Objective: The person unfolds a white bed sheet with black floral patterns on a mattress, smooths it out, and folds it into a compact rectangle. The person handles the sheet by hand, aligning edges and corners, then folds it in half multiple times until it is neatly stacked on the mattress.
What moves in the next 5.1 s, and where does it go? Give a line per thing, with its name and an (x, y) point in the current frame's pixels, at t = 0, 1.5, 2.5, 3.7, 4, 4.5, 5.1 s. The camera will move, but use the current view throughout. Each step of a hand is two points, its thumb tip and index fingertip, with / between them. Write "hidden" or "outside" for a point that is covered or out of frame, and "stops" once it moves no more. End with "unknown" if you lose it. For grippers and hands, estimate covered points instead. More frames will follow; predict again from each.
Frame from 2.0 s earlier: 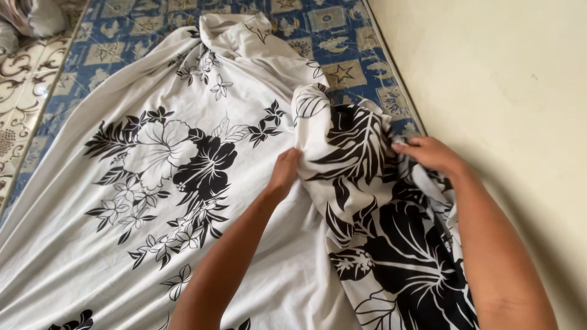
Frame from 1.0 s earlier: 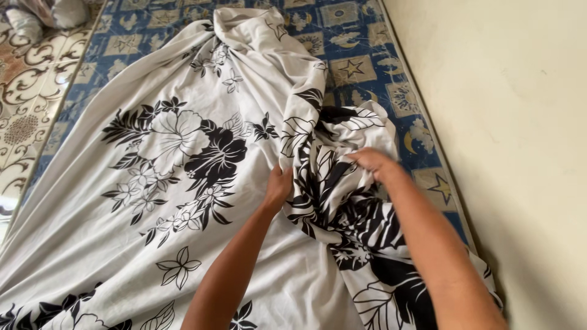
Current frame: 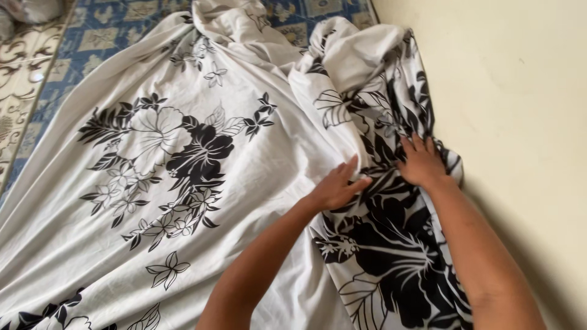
white bed sheet with black floral pattern: (238, 179) (253, 165) (252, 99) (277, 74) (296, 71) (306, 70) (280, 89)
left hand: (366, 179)/(353, 155) (235, 128)/(226, 111) (246, 49)/(243, 28) (242, 46)/(249, 32) (243, 43)/(251, 30) (248, 44)/(256, 32) (243, 36)/(251, 25)
right hand: (395, 162)/(402, 137) (253, 118)/(264, 98) (248, 42)/(254, 19) (252, 31)/(258, 14) (253, 31)/(259, 13) (257, 31)/(264, 16) (253, 29)/(263, 13)

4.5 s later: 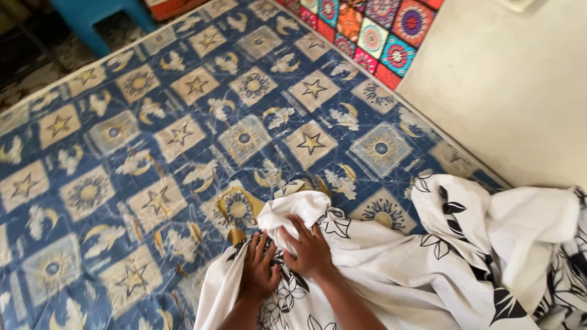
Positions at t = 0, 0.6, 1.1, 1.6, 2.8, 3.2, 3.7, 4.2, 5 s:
white bed sheet with black floral pattern: (413, 280) outside outside outside outside outside outside outside outside
left hand: (276, 267)/(275, 245) (265, 265)/(265, 242) (272, 262)/(266, 239) (262, 263)/(263, 244) (128, 202)/(144, 219) (120, 166)/(136, 165) (79, 222)/(81, 182) (130, 217)/(137, 210) (28, 147)/(31, 128)
right hand: (287, 251)/(284, 227) (276, 250)/(280, 224) (288, 298)/(302, 276) (275, 310)/(285, 289) outside outside outside outside outside

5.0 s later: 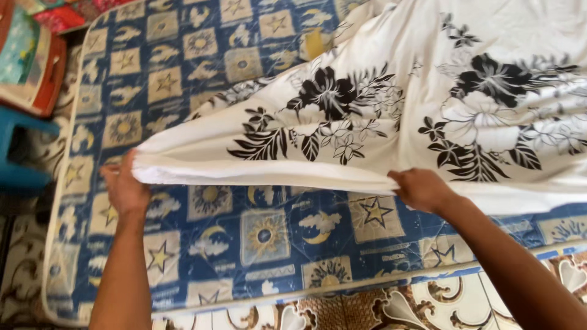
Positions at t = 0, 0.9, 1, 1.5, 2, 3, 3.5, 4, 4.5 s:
white bed sheet with black floral pattern: (413, 105) (359, 137) (344, 137) (236, 208) (204, 225) (182, 262) (169, 265) (159, 265) (236, 226)
left hand: (144, 178)/(133, 154) (178, 198)/(182, 203) (164, 199)/(170, 199) (87, 262)/(89, 259) (13, 316)/(26, 310) (29, 320)/(41, 321) (23, 316)/(30, 317) (1, 318)/outside (167, 282)/(158, 255)
right hand: (394, 191)/(391, 179) (283, 245)/(282, 229) (249, 241)/(249, 223) (103, 288)/(104, 256) (109, 317)/(75, 300) outside outside outside (197, 270)/(195, 246)

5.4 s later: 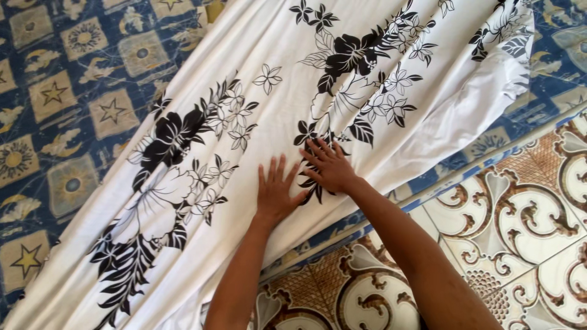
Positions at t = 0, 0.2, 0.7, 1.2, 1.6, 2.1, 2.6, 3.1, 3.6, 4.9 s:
white bed sheet with black floral pattern: (293, 119) (309, 104) (302, 107) (304, 107) (295, 118) (286, 136) (295, 135) (312, 123) (317, 114) (329, 123)
left hand: (306, 192)/(296, 162) (337, 194)/(330, 178) (345, 193)/(343, 185) (331, 199)/(308, 186) (297, 244)/(301, 232) (309, 245)/(314, 238) (322, 272)/(327, 258) (345, 259)/(329, 230) (354, 259)/(359, 250) (371, 194)/(370, 183)
right hand: (306, 172)/(301, 149) (324, 178)/(318, 152) (356, 192)/(356, 182) (351, 178)/(349, 158) (403, 195)/(394, 184) (421, 203)/(415, 193) (426, 207)/(411, 196) (402, 210)/(391, 199) (405, 225)/(397, 215) (368, 204)/(350, 187)

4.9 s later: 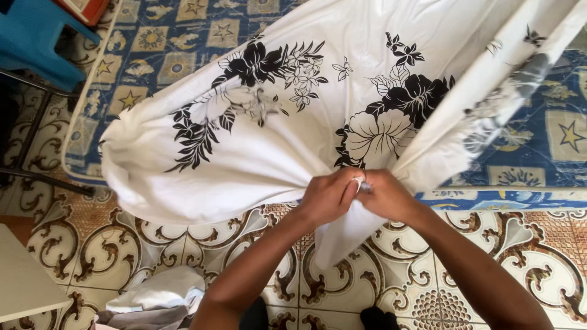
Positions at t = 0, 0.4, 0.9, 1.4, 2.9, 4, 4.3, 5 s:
white bed sheet with black floral pattern: (349, 105) (361, 83) (420, 0) (421, 48) (423, 31) (353, 30) (331, 35) (315, 36)
left hand: (357, 183)/(361, 173) (237, 169)/(242, 160) (215, 79)/(221, 71) (323, 170)/(330, 157) (347, 110)/(345, 102) (243, 98)/(241, 84) (230, 112)/(231, 110) (272, 106)/(276, 107)
right hand: (352, 194)/(344, 172) (399, 162)/(393, 157) (575, 21)/(569, 13) (435, 198)/(449, 167) (490, 106)/(504, 112) (427, 64)/(428, 67) (366, 52)/(364, 53) (321, 71)/(320, 61)

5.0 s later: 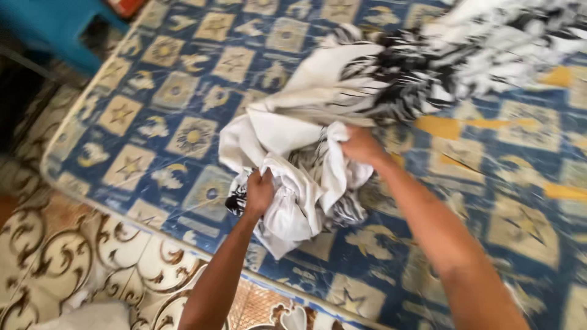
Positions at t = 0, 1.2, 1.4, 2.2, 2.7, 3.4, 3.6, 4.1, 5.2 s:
white bed sheet with black floral pattern: (335, 105) (413, 88) (399, 97) (397, 87) (410, 76) (444, 71) (448, 68) (467, 66) (586, 55)
left hand: (268, 169)/(273, 168) (408, 184)/(402, 160) (399, 183)/(393, 167) (388, 179)/(379, 162) (404, 160)/(391, 148) (529, 220)/(504, 219) (532, 216)/(507, 213) (512, 205)/(491, 201) outside
right hand: (334, 141)/(336, 129) (451, 148)/(430, 138) (445, 142)/(421, 140) (442, 150)/(418, 130) (449, 136)/(435, 117) (548, 156)/(528, 141) (558, 153)/(540, 140) (544, 142)/(527, 131) outside

